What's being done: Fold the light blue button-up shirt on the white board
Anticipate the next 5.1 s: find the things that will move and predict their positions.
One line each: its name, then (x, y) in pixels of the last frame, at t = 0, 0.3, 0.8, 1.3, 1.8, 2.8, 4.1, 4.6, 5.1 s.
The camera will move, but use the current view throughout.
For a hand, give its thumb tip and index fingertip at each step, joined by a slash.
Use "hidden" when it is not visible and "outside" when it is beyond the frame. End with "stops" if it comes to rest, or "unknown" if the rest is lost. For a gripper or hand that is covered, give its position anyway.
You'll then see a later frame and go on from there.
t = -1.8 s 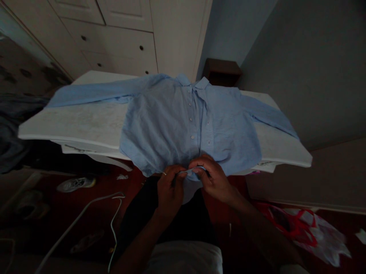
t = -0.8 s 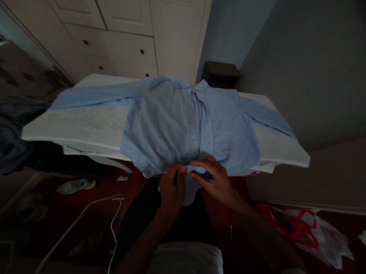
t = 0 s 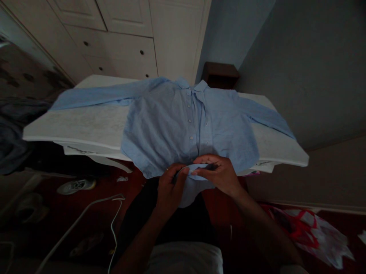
left hand: (187, 168)/(190, 171) (190, 172)/(190, 171) (189, 180)/(193, 177) (185, 181)/(193, 180) (185, 179)/(192, 174) (191, 174)/(193, 175) (189, 190)/(190, 189) (189, 192)/(190, 198) (187, 186)/(189, 186)
right hand: (192, 171)/(193, 165) (193, 170)/(192, 164) (196, 177)/(196, 175) (203, 177)/(198, 178) (200, 172)/(195, 175) (199, 169)/(194, 169) (198, 186)/(197, 180) (207, 182)/(208, 175) (199, 169)/(199, 171)

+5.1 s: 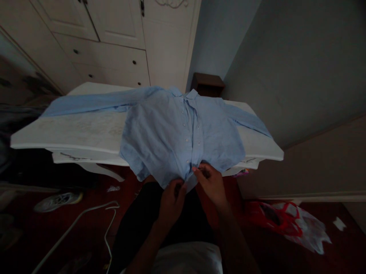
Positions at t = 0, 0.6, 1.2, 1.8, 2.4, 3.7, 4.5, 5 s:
left hand: (185, 185)/(186, 185) (188, 166)/(182, 170) (182, 160)/(181, 165) (181, 166)/(183, 156) (184, 159)/(187, 157) (187, 155)/(191, 154) (190, 158)/(191, 153) (187, 156)/(190, 152)
right hand: (195, 168)/(194, 170) (200, 169)/(201, 172) (194, 167)/(190, 166) (193, 165)/(190, 166) (195, 162)/(192, 164) (194, 157)/(188, 153) stops

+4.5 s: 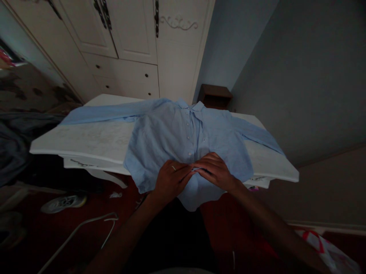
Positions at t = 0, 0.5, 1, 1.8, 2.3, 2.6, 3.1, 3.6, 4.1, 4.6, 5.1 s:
left hand: (193, 174)/(195, 168) (191, 170)/(193, 167) (191, 169)/(193, 166) (190, 172)/(194, 169) (189, 172)/(193, 169) (190, 171)/(194, 169) (190, 170)/(192, 168) (189, 168)/(191, 172) (191, 170)/(191, 172) (190, 173)/(190, 176) (175, 161)/(172, 154)
right hand: (197, 171)/(190, 166) (196, 171)/(191, 167) (197, 169)/(190, 164) (199, 170)/(190, 168) (199, 170)/(191, 169) (199, 169)/(195, 170) (198, 168)/(193, 163) (196, 174)/(197, 170) (195, 175)/(193, 171) (196, 177)/(196, 176) (205, 171)/(202, 161)

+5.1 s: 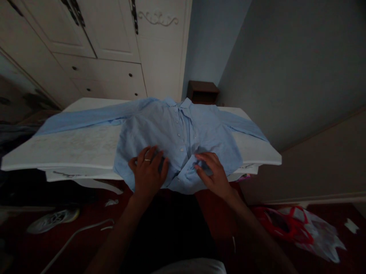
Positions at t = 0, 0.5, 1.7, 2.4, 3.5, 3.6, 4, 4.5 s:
light blue button-up shirt: (180, 144) (179, 145) (181, 142) (180, 145) (178, 140) (177, 139) (177, 137) (177, 136)
left hand: (167, 160)/(164, 153) (156, 154)/(150, 141) (178, 145)/(181, 144) (184, 133)/(185, 136) (188, 140)/(184, 142) (188, 140)/(187, 140) (186, 138)/(188, 136) (186, 143)/(187, 139)
right hand: (198, 166)/(194, 156) (197, 143)/(189, 146) (184, 166)/(183, 144) (192, 150)/(183, 150) (190, 143)/(188, 143) (189, 143)/(186, 142) (187, 146)/(183, 145) (190, 144)/(186, 143)

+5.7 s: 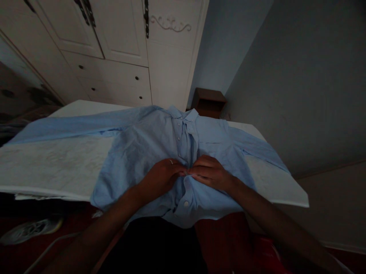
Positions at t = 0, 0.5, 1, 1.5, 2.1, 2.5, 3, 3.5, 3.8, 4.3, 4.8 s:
left hand: (181, 171)/(189, 175) (176, 171)/(186, 176) (184, 178)/(189, 178) (183, 172)/(189, 176) (183, 174)/(194, 176) (184, 174)/(193, 175) (184, 174)/(192, 175) (189, 186)/(192, 173) (183, 176)/(193, 171) stops

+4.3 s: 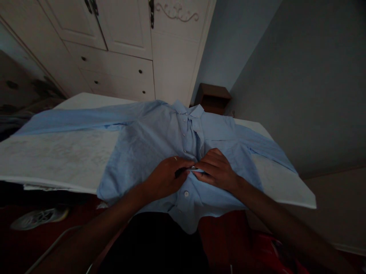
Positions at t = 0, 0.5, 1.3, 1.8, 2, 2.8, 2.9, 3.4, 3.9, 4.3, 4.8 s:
light blue button-up shirt: (184, 156) (183, 156) (184, 155) (184, 154) (185, 155) (184, 155) (185, 156) (184, 157) (183, 161) (182, 163) (182, 164)
left hand: (189, 171)/(197, 167) (191, 171)/(196, 170) (192, 175)/(193, 173) (191, 176)/(194, 173) (191, 176)/(194, 174) (192, 175)/(193, 175) (193, 175)/(192, 175) (192, 172)/(194, 172) (187, 171)/(189, 174) (185, 171)/(188, 174) (183, 171)/(180, 176)

